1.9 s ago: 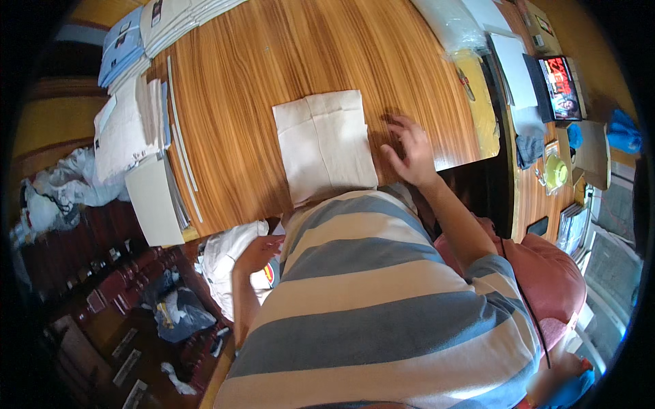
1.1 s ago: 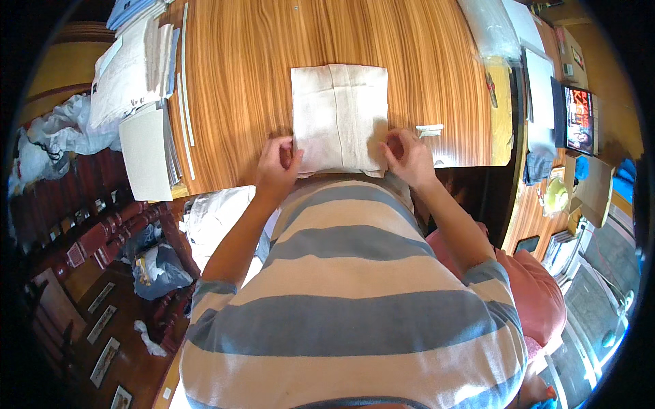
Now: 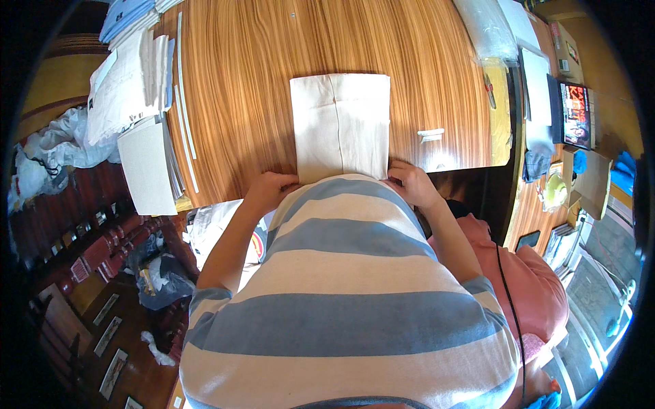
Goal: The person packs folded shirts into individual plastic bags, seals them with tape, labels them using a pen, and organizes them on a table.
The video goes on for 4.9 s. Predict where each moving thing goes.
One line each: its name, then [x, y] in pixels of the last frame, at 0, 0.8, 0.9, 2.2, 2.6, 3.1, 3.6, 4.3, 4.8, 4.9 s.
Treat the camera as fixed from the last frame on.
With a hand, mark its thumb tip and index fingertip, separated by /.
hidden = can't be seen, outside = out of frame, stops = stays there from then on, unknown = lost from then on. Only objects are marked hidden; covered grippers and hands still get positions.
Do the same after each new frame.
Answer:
folded cream shirt with navy tag: [341, 128] [342, 129] [341, 129] [332, 112] [326, 118] [327, 108] stops
bundle of clear plastic bags: [487, 26] [487, 26] [487, 26] [487, 26] [487, 26] [487, 26] [487, 26] [475, 13] [438, 84] [443, 90]
left hand: [299, 189]/[301, 182] [328, 181]/[333, 149] [319, 184]/[326, 157] [379, 158]/[392, 148] [294, 159]/[288, 146] [307, 165]/[302, 172] [289, 155]/[272, 166] [407, 105]/[382, 92] [429, 136]/[408, 51] [430, 137]/[397, 47]
right hand: [384, 183]/[391, 181] [361, 164]/[352, 137] [373, 171]/[358, 148] [366, 198]/[367, 201] [308, 128]/[317, 109] [346, 99]/[371, 99] [429, 101]/[423, 102] [503, 24]/[498, 14] [473, 63]/[476, 66] [484, 70]/[488, 66]

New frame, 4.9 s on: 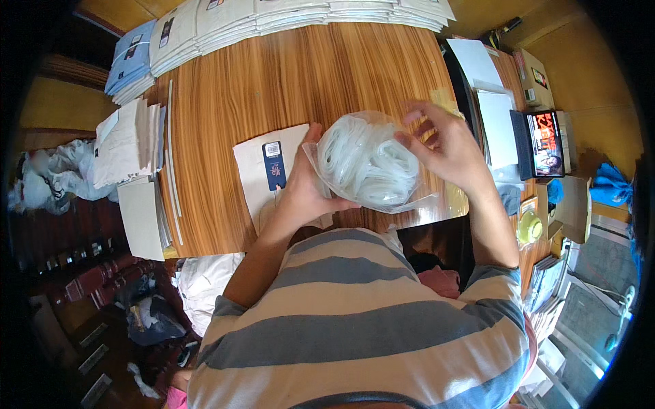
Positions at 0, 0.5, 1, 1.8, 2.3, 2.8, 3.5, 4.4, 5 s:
bundle of clear plastic bags: [368, 162] [363, 156] [376, 157] [382, 159] [388, 160] [386, 159] [401, 157] [391, 66] [391, 66]
single clear plastic bag: hidden hidden hidden [420, 123] [449, 127] [464, 130] [518, 175] [502, 176] [360, 205]
left hand: [360, 205]/[324, 128] [369, 187]/[349, 115] [362, 159]/[363, 136] [400, 141]/[390, 120] [409, 132]/[406, 116] [420, 137]/[416, 113] [383, 166]/[398, 126] [396, 113]/[422, 157] [324, 154]/[330, 166]
right hand: [402, 136]/[411, 129] [386, 178]/[381, 165] [391, 145]/[397, 140] [437, 104]/[456, 102] [523, 84]/[489, 75] [506, 119]/[493, 113] [584, 207]/[582, 197] [554, 192]/[550, 182] [469, 264]/[426, 245]

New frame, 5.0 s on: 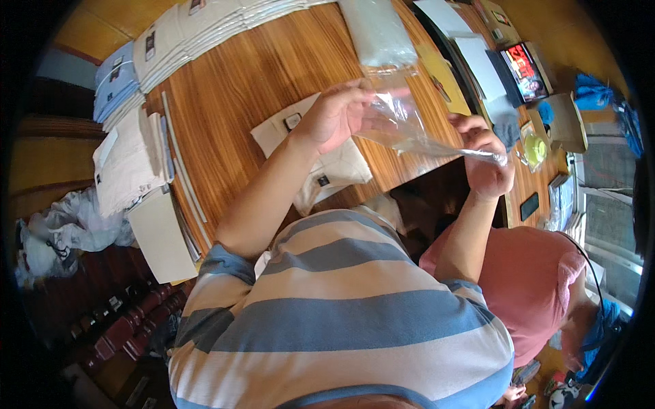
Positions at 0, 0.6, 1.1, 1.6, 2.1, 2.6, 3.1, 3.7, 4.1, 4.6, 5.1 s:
single clear plastic bag: [411, 128] [295, 105] [274, 57] [262, 35] [282, 132] [291, 143] [291, 136] [296, 143] [307, 146] [309, 153] [311, 153]
left hand: [371, 88]/[379, 97] [256, 104]/[252, 107] [239, 79]/[242, 72] [219, 60]/[219, 54] [257, 130]/[255, 128] [259, 137]/[261, 137] [258, 135]/[255, 134] [269, 156]/[268, 153] [282, 177]/[272, 167] [285, 195]/[285, 187] [311, 209]/[307, 200]
right hand: [512, 157]/[473, 153] [344, 94]/[337, 93] [315, 50]/[315, 51] [311, 21]/[312, 19] [316, 96]/[322, 90] [327, 102]/[330, 100] [323, 101]/[328, 98] [336, 111]/[335, 105] [347, 135]/[346, 120] [356, 153]/[357, 146] [370, 181]/[372, 180]

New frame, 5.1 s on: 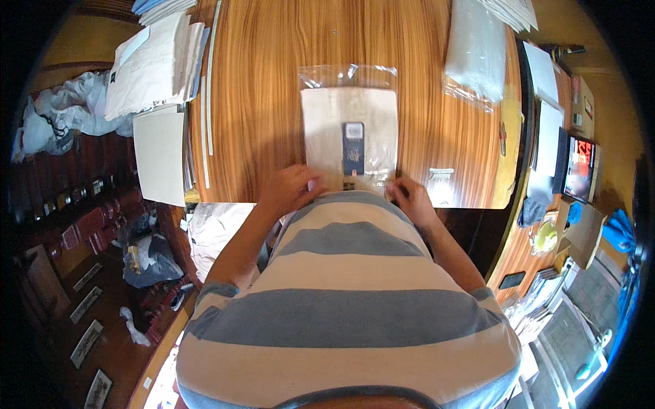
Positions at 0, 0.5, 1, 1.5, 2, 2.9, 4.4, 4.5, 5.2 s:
folded cream shirt with navy tag: [350, 143] [331, 104] [333, 132] [366, 187] [316, 122] [328, 93] stops
single clear plastic bag: [349, 132] [332, 101] [335, 130] [368, 175] [326, 122] [332, 99] stops
left hand: [324, 190]/[323, 179] [376, 174]/[374, 167] [334, 193]/[349, 163] [300, 143]/[321, 123] [355, 131]/[348, 104] [376, 140]/[393, 125] [379, 140]/[401, 127] stops
right hand: [392, 186]/[394, 185] [362, 119]/[364, 137] [367, 158]/[363, 169] [391, 162]/[412, 127] [336, 184]/[330, 186] [406, 146]/[404, 139] [388, 181]/[384, 171] [391, 185]/[386, 174] [372, 191]/[368, 181]

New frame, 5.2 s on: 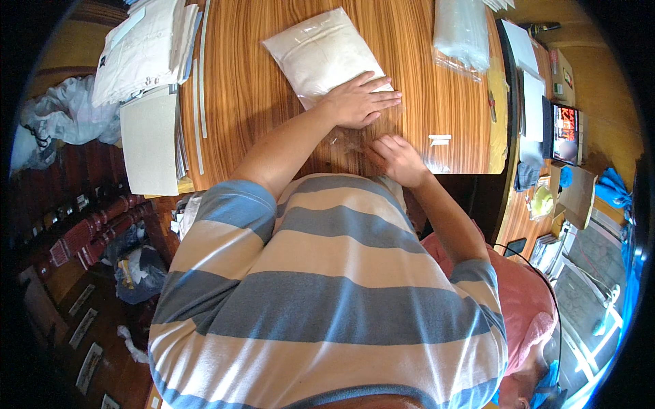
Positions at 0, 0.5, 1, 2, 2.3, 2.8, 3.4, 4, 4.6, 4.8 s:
folded cream shirt with navy tag: [326, 64] [326, 64] [326, 64] [327, 67] [321, 57] [318, 57] [323, 50] [343, 55] [343, 87] [343, 87]
single clear plastic bag: [331, 74] [333, 76] [331, 77] [327, 67] [322, 57] [318, 57] [324, 50] [343, 55] [343, 87] [343, 87]
left hand: [376, 112]/[398, 101] [376, 114]/[398, 101] [378, 117]/[397, 103] [304, 108]/[308, 105] [284, 75]/[291, 84] [283, 69]/[278, 76] [323, 73]/[318, 47] [330, 81]/[337, 54] [347, 97]/[337, 69] [347, 99]/[337, 73]
right hand: [376, 160]/[371, 151] [352, 157]/[349, 148] [358, 172]/[353, 162] [387, 76]/[386, 78] [371, 52]/[374, 60] [367, 50]/[370, 57] [330, 59]/[333, 44] [355, 39]/[365, 15] [337, 89]/[348, 56] [336, 90]/[349, 58]

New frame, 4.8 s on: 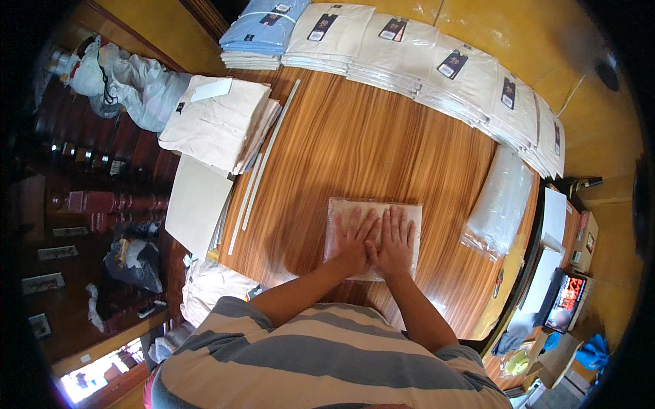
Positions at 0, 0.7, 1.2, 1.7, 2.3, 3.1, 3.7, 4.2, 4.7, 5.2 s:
folded cream shirt with navy tag: [374, 239] [374, 239] [374, 237] [362, 263] [335, 262] [328, 248] [380, 254] stops
single clear plastic bag: [374, 239] [374, 239] [374, 237] [362, 263] [335, 262] [328, 248] [380, 254] stops
left hand: [373, 248]/[375, 220] [375, 244]/[378, 214] [358, 274]/[361, 229] [336, 252]/[334, 225] [318, 223]/[329, 217] [310, 211]/[300, 209] [363, 254]/[368, 223] [381, 258]/[392, 234] [392, 255]/[406, 235] [413, 243]/[429, 223]
right hand: [366, 240]/[390, 212] [370, 236]/[389, 209] [370, 212]/[376, 192] [399, 269]/[406, 264] [339, 306]/[343, 292] outside [465, 332]/[465, 329] [395, 304]/[417, 295] [390, 298]/[416, 297] [359, 320]/[375, 313]

